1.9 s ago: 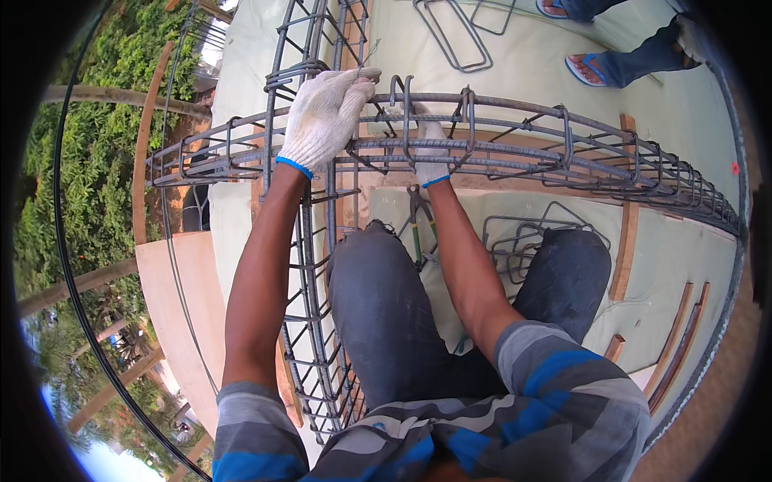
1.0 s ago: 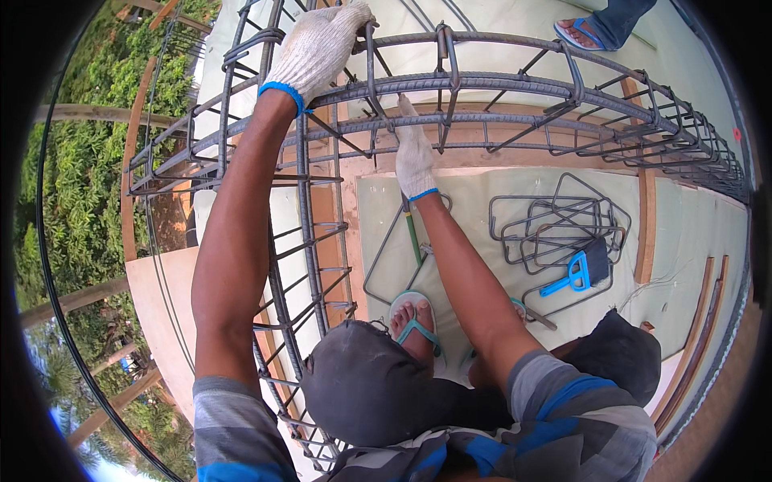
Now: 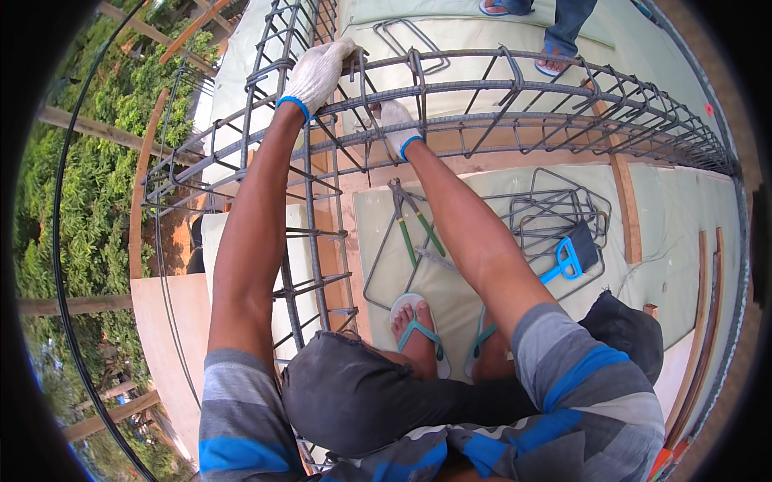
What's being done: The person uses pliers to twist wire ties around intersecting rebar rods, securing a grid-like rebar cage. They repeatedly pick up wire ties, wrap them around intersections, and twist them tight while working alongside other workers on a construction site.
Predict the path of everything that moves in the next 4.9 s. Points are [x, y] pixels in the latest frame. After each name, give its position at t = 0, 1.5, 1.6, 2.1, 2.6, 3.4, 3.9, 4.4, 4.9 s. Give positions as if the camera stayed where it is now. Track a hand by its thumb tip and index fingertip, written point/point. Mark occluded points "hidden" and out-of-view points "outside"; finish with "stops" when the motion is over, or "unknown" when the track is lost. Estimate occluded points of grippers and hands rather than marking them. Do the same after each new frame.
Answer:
rectangular steel rebar stirrup: [365, 98] [380, 95] [379, 96] [372, 98] [377, 99] [380, 103] [396, 93] [382, 104] [383, 102]
left hand: [348, 42]/[352, 58] [361, 46]/[356, 59] [356, 46]/[351, 58] [361, 44]/[345, 69] [361, 46]/[357, 67] [366, 54]/[357, 72] [380, 35]/[369, 62] [366, 57]/[357, 80] [363, 48]/[361, 67]
right hand: [379, 97]/[368, 108] [368, 120]/[370, 112] [368, 120]/[369, 111] [366, 113]/[370, 110] [368, 113]/[371, 110] [367, 120]/[377, 114] [382, 111]/[392, 106] [371, 119]/[375, 116] [373, 116]/[380, 109]

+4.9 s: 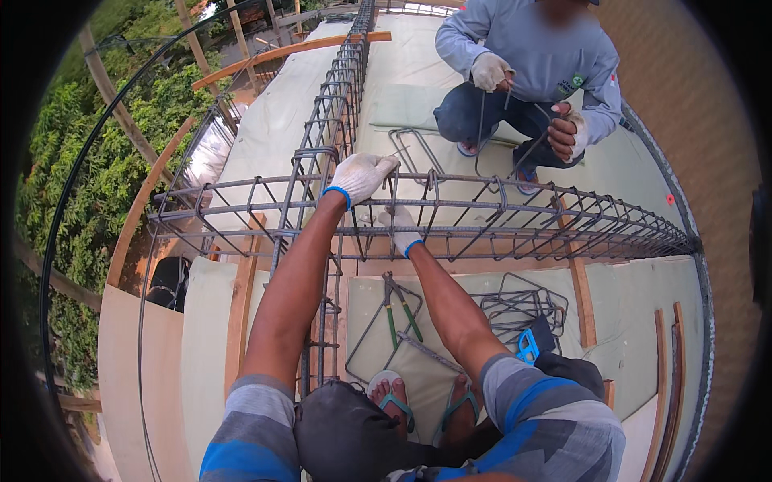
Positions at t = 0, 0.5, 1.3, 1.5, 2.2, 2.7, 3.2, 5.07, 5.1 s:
thin tie wire: hidden hidden [406, 256] [387, 270] [383, 253] [370, 244] [379, 221] stops
rectangular steel rebar stirrup: [393, 205] [392, 200] [366, 196] [363, 198] [394, 202] stops
left hand: [396, 160]/[386, 173] [368, 132]/[377, 144] [406, 244]/[403, 254] [384, 281]/[388, 286] [385, 264]/[389, 258] [381, 257]/[377, 253] [375, 228]/[377, 227] [377, 211]/[386, 209] [378, 213]/[386, 212]

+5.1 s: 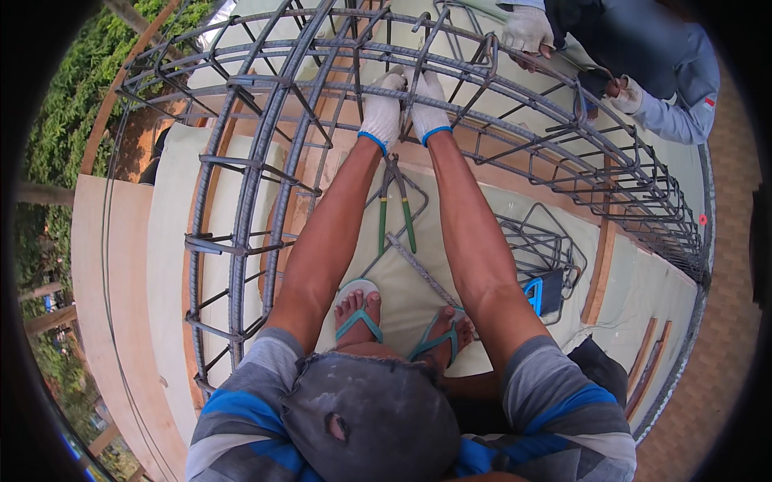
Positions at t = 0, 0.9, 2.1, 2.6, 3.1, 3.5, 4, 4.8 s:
rectangular steel rebar stirrup: [420, 65] [427, 70] [418, 62] [407, 66] [404, 59] [406, 59] [412, 60] [423, 63]
left hand: [400, 75]/[411, 76] [389, 108]/[388, 102] [372, 186]/[364, 176] outside [460, 3]/[423, 31] [459, 11]/[410, 22] [449, 18]/[411, 21] [465, 18]/[437, 17]
right hand: [411, 64]/[403, 69] [408, 70]/[408, 69] [402, 76]/[405, 74] [399, 77]/[406, 73] [396, 77]/[402, 74] [397, 75]/[402, 72] [397, 76]/[404, 75] [405, 78]/[413, 73]

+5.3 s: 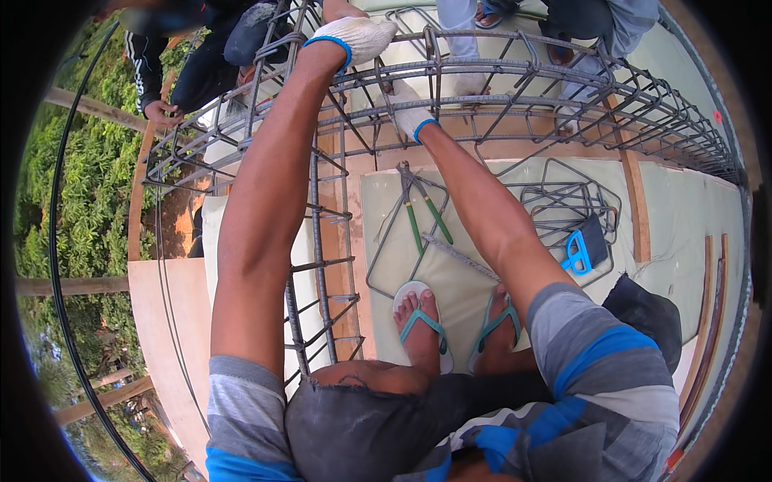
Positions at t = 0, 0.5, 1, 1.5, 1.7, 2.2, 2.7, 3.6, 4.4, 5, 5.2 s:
left hand: [391, 30]/[373, 40] [400, 28]/[380, 46] [397, 33]/[379, 42] [400, 31]/[379, 35] [392, 35]/[369, 33] [391, 31]/[381, 35] [389, 30]/[371, 32] [398, 30]/[388, 32] [391, 32]/[381, 35] stops
right hand: [377, 99]/[383, 95] [385, 98]/[389, 93] [385, 99]/[392, 95] [383, 85]/[389, 86] [379, 90]/[387, 91] [385, 93]/[388, 92] [402, 78]/[387, 87] [396, 81]/[390, 84] [391, 83]/[387, 80] [395, 84]/[385, 89] [400, 81]/[387, 88]

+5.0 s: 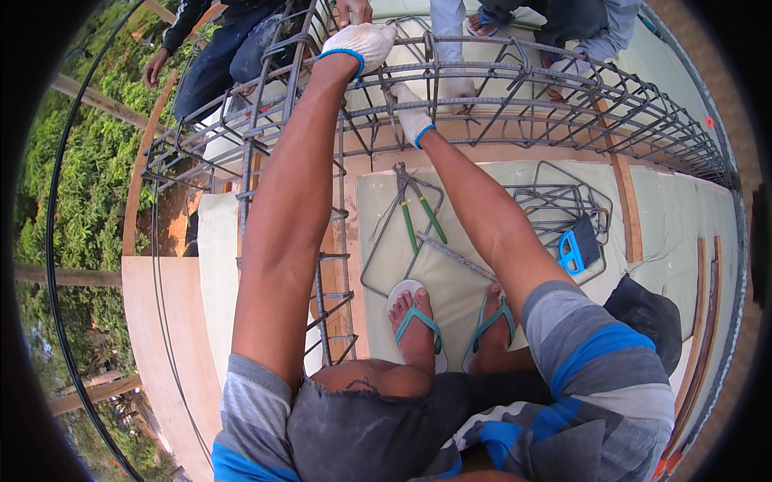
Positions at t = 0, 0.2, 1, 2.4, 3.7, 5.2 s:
right hand: [392, 88]/[382, 93] [397, 86]/[384, 93] [393, 84]/[385, 93] [388, 103]/[392, 98] [390, 106]/[392, 100] [389, 99]/[393, 95]

